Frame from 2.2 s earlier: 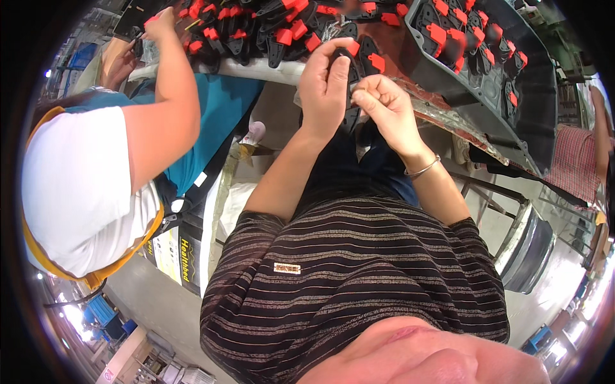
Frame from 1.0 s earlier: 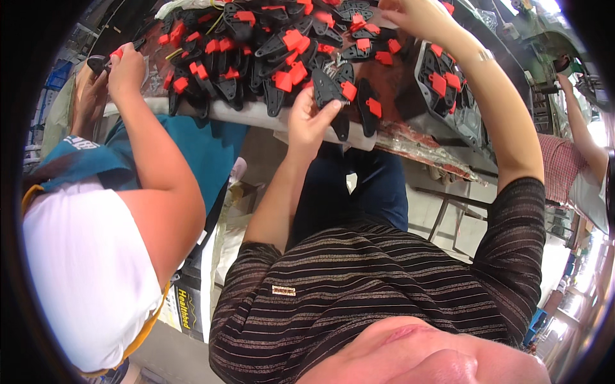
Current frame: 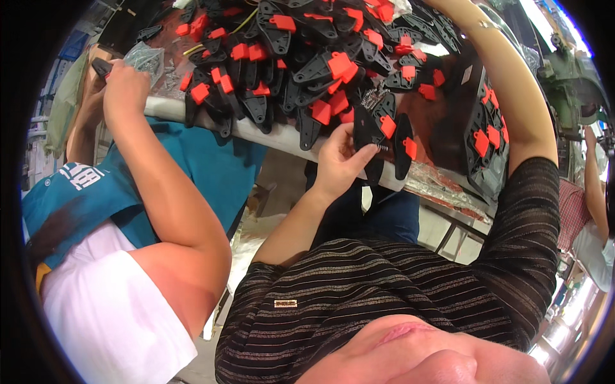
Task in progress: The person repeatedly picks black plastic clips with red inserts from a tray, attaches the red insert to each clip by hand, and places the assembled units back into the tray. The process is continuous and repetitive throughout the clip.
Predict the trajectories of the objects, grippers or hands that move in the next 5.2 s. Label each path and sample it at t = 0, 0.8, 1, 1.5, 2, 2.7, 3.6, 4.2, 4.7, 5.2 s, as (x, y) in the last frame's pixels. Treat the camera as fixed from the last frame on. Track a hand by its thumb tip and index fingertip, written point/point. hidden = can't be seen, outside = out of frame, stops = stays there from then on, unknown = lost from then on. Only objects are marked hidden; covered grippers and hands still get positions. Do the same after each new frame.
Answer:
black plastic clip: (367, 139) (369, 138) (368, 135) (369, 132) (363, 153) (365, 105) (394, 146) (404, 156) (403, 176) (397, 172)
red plastic insert: hidden hidden hidden hidden (402, 156) (413, 141) (408, 164) (416, 167) (410, 194) (406, 190)
left hand: (374, 148)/(367, 129) (375, 150)/(369, 131) (374, 147)/(369, 128) (372, 136)/(370, 122) (373, 151)/(369, 138) (388, 112)/(371, 96) (407, 155)/(398, 134) (416, 175)/(406, 146) (411, 197)/(400, 151) (405, 189)/(392, 154)
right hand: outside outside outside (395, 4)/(390, 2) (403, 159)/(410, 141) (415, 146)/(417, 132) (415, 163)/(417, 152) (421, 172)/(426, 163) (443, 163)/(410, 136) (438, 151)/(400, 134)

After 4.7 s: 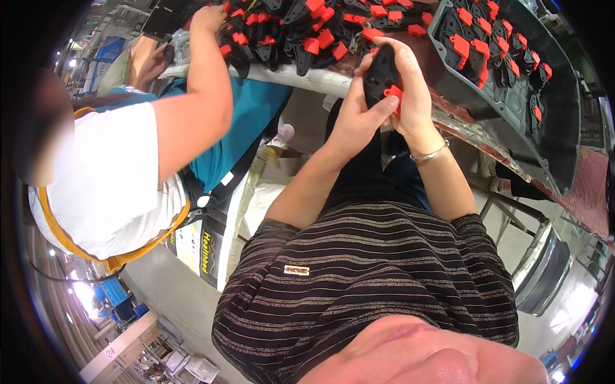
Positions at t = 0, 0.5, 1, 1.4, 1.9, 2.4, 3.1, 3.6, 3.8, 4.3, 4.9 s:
black plastic clip: (381, 79) (377, 78) (385, 81) (359, 66) hidden hidden hidden hidden hidden hidden hidden
red plastic insert: (393, 96) (391, 95) (388, 92) (370, 74) hidden hidden hidden hidden hidden hidden hidden
stack of black clips with red inserts: hidden hidden hidden hidden (323, 10) (322, 14) (343, 6) (363, 41) (362, 62) (375, 90) (378, 101)
left hand: (396, 99)/(381, 64) (388, 91)/(377, 71) (391, 101)/(380, 72) (372, 79)/(370, 71) outside/(299, 6) (313, 4)/outside (326, 13)/outside (339, 54)/(352, 30) (335, 52)/(374, 49) (334, 78)/(378, 74) (334, 82)/(379, 79)
right hand: (406, 52)/(377, 42) (404, 48)/(370, 44) (398, 47)/(378, 56) (384, 48)/(370, 50) outside/(341, 11) (331, 1)/(339, 3) outside (358, 53)/(377, 18) (353, 82)/(378, 29) (370, 98)/(402, 28) (378, 103)/(389, 53)

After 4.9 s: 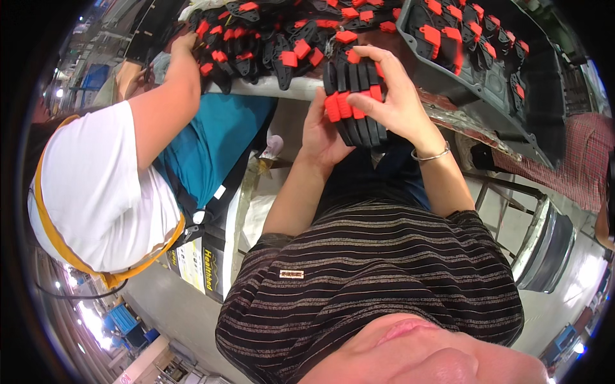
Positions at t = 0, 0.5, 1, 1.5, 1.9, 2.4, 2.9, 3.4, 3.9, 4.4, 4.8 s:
stack of black clips with red inserts: (354, 100) (338, 80) (351, 83) (529, 71) (512, 68) (499, 66) (496, 66) (495, 59) (483, 42) (482, 50) (482, 50)
left hand: (309, 88)/(353, 79) (316, 88)/(348, 69) (330, 101)/(352, 75) (348, 76)/(341, 50) (351, 77)/(348, 58) (346, 83)/(345, 65) (345, 84)/(347, 68) (345, 85)/(348, 70) (348, 83)/(350, 68) (297, 73)/(288, 61) (284, 82)/(263, 69)
right hand: (354, 102)/(357, 51) (336, 121)/(357, 61) (362, 124)/(376, 64) (533, 61)/(524, 55) (513, 56)/(504, 58) (503, 58)/(498, 58) (497, 58)/(512, 61) (487, 65)/(506, 49) (479, 44)/(493, 34) (379, 100)/(378, 70) (369, 78)/(381, 48)

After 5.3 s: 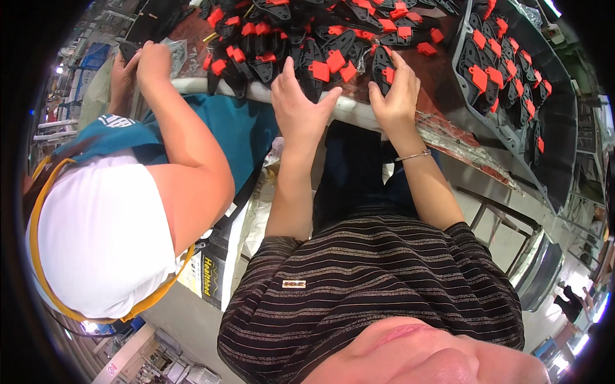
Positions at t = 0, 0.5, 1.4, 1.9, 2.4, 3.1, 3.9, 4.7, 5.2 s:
black clip with red insert: (382, 70) (409, 81) (392, 80) (398, 67) (407, 64) (391, 72) (389, 71) (370, 81) hidden
stack of black clips with red inserts: (314, 70) (318, 62) (341, 58) (365, 62) (386, 83) (392, 90) (360, 92) (354, 96) (352, 83)
left hand: (336, 92)/(290, 60) (323, 83)/(294, 52) (341, 74)/(320, 42) (371, 85)/(345, 52) (382, 91)/(377, 67) (392, 108)/(371, 69) (333, 64)/(355, 60) (335, 74)/(349, 68) (333, 70)/(348, 56)
right hand: (375, 84)/(396, 54) (415, 85)/(420, 72) (388, 93)/(405, 65) (379, 81)/(405, 55) (397, 74)/(415, 51) (380, 85)/(395, 67) (384, 76)/(388, 63) (378, 78)/(369, 64) (355, 107)/(363, 61)

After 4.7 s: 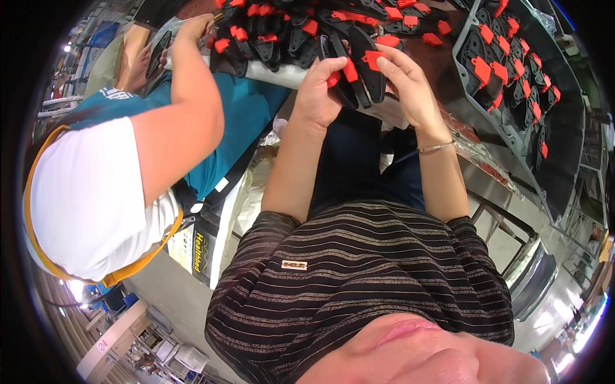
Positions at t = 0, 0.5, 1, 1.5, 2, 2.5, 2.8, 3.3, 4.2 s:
stack of black clips with red inserts: (343, 72) (353, 62) (364, 72) (367, 81) (560, 138) (546, 139) (539, 142) (537, 141) (538, 133)
left hand: (334, 55)/(349, 50) (332, 50)/(348, 38) (359, 52)/(363, 43) (364, 62)/(367, 51) (375, 70)/(372, 51) (366, 79)/(366, 63) (362, 82)/(364, 65) (367, 83)/(370, 68) (365, 84)/(369, 71)
right hand: (377, 61)/(370, 47) (351, 88)/(362, 43) (367, 90)/(371, 48) (379, 106)/(390, 69) (558, 144)/(563, 127) (550, 132)/(544, 134) (542, 136)/(543, 139) (536, 133)/(536, 138) (528, 134)/(552, 122)

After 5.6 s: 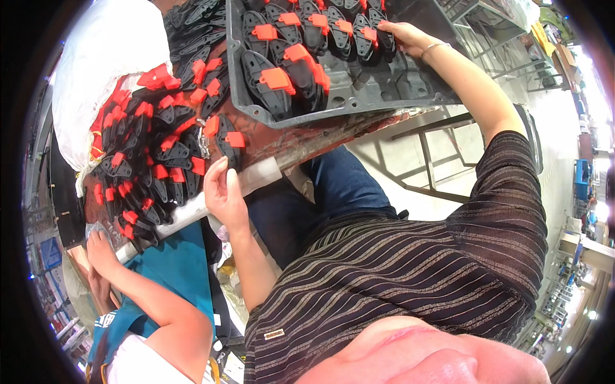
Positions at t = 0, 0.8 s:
left hand: (230, 175)/(222, 167) (329, 369)/outside
right hand: (374, 24)/(372, 29) (227, 171)/(210, 137)

